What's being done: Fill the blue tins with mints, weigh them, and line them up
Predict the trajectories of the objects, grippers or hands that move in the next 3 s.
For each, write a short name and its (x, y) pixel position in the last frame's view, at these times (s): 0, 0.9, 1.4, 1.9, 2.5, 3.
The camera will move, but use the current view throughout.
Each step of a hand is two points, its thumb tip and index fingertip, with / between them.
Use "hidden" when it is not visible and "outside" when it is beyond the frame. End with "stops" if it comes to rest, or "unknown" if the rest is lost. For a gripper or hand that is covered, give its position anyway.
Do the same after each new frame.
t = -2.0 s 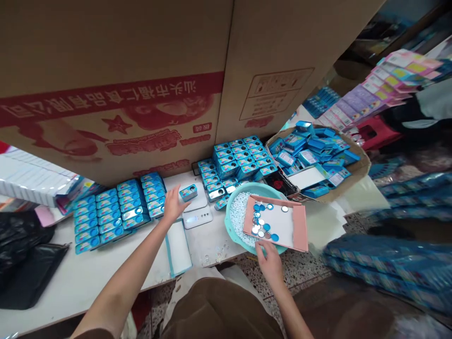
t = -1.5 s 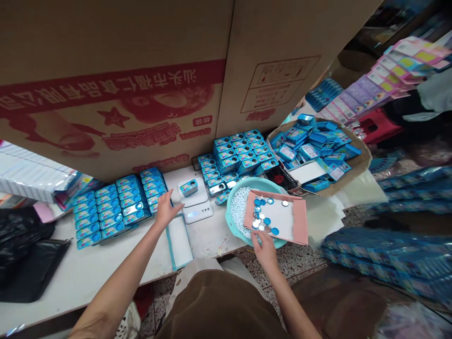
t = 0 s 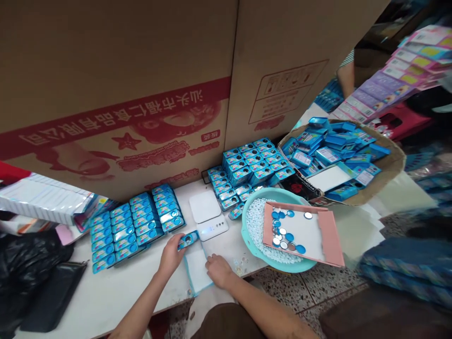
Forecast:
blue mint tin: hidden hidden (240, 176) (200, 201) (201, 202) (202, 205)
left hand: (185, 245)/(186, 235) (204, 224)/(200, 209) (244, 181)/(243, 179) (203, 207)/(199, 199) (204, 212)/(193, 197) (195, 223)/(185, 211)
right hand: (209, 272)/(209, 269) (212, 274)/(205, 259) (244, 260)/(237, 249) (250, 262)/(242, 254) (247, 263)/(241, 257) (244, 264)/(238, 258)

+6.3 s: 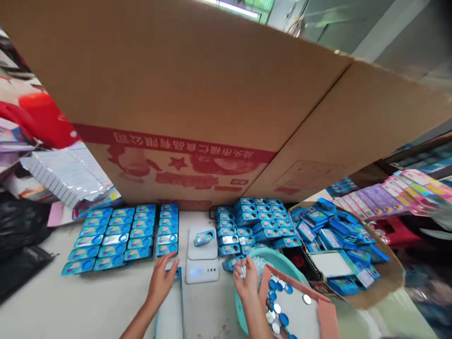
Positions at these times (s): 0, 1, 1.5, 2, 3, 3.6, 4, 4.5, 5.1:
blue mint tin: (204, 237) (204, 237) (204, 237) (204, 237) (208, 233) (220, 238) (247, 265) (225, 246) (213, 230)
handful of white mints: (243, 271) (220, 229) (218, 229) hidden hidden hidden hidden hidden hidden
left hand: (179, 259)/(178, 253) (174, 259)/(176, 254) (168, 259)/(169, 254) (168, 257)/(169, 253) (211, 238)/(205, 221) (223, 243)/(223, 234) (250, 275)/(253, 263) (230, 255)/(220, 241) (213, 238)/(206, 220)
right hand: (247, 253)/(242, 262) (228, 219)/(222, 222) (228, 218)/(218, 223) (227, 218)/(215, 224) (275, 301)/(262, 305) (295, 319)/(276, 320) (301, 318)/(280, 318) (303, 324)/(282, 323) (305, 329)/(285, 332)

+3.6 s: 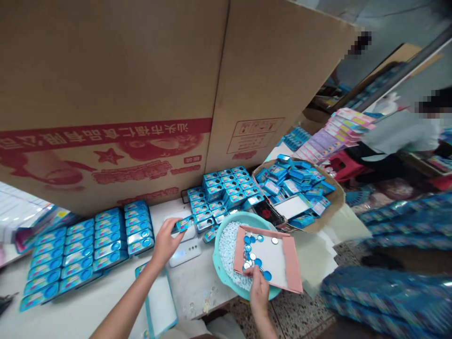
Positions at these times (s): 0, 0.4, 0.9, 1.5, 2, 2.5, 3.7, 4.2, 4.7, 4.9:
blue mint tin: (184, 225) (211, 241) (190, 231) (180, 220) (181, 221) (182, 219) (156, 277) (150, 274) stops
left hand: (184, 229)/(183, 221) (211, 248)/(213, 237) (194, 237)/(185, 228) (181, 227)/(171, 213) (174, 228)/(164, 215) (186, 224)/(180, 211) (149, 286)/(157, 268) (177, 256)/(173, 236) (217, 195)/(210, 189) (213, 202)/(209, 196)
right hand: (256, 268)/(245, 274) (260, 265)/(248, 271) (263, 268)/(251, 274) (265, 272)/(254, 281) (265, 273)/(253, 280) (269, 280)/(257, 286) (178, 326)/(178, 320) (187, 311)/(183, 299) (228, 277)/(221, 277) (232, 274)/(225, 275)

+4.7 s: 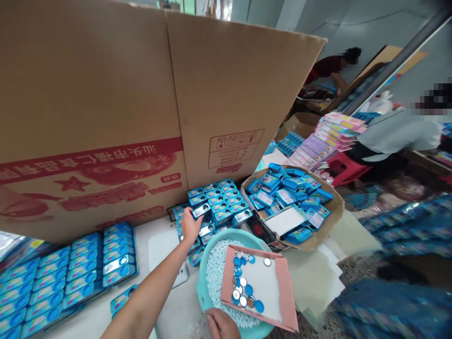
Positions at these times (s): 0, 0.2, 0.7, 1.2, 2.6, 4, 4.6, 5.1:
blue mint tin: (201, 210) (196, 218) (160, 251) (161, 250) (161, 250) (161, 250) (158, 256) (161, 256)
left hand: (202, 214)/(195, 208) (195, 225)/(191, 218) (160, 257)/(155, 250) (151, 270)/(138, 256) (136, 298)/(126, 285) (133, 305)/(127, 294) (150, 266)/(147, 257) (151, 267)/(148, 259)

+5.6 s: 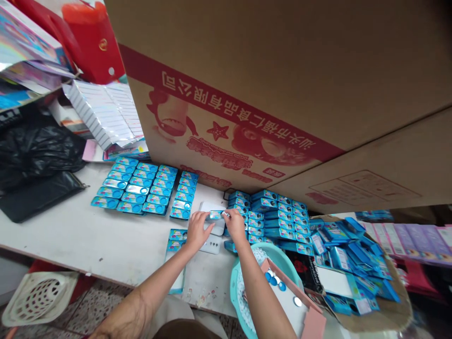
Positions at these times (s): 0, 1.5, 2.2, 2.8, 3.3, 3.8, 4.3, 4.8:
blue mint tin: (215, 216) (221, 213) (277, 246) (239, 243) (226, 211) (228, 214) (230, 213) (208, 273)
left hand: (213, 223)/(212, 214) (222, 219)/(220, 204) (269, 253)/(277, 240) (244, 252)/(237, 237) (225, 218)/(224, 204) (223, 219)/(219, 202) (230, 220)/(227, 204) (198, 277)/(204, 261)
right hand: (224, 213)/(223, 212) (243, 246)/(239, 244) (272, 287)/(264, 282) (281, 306)/(272, 299) (280, 324)/(272, 317) (282, 323)/(273, 316) (286, 328)/(277, 320) (270, 315)/(261, 308)

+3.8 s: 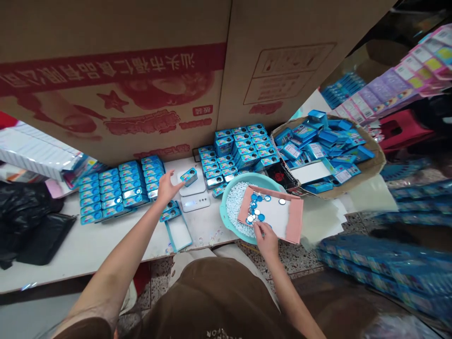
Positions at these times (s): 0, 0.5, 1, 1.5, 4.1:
blue mint tin: (189, 176) (188, 175) (179, 224) (171, 225) (170, 220)
left hand: (185, 182)/(175, 171) (193, 179)/(185, 169) (176, 230)/(177, 218) (169, 228)/(171, 219) (199, 190)/(196, 183)
right hand: (256, 225)/(252, 224) (259, 226)/(256, 225) (243, 225)/(238, 224) (188, 252)/(190, 244) (227, 202)/(223, 200)

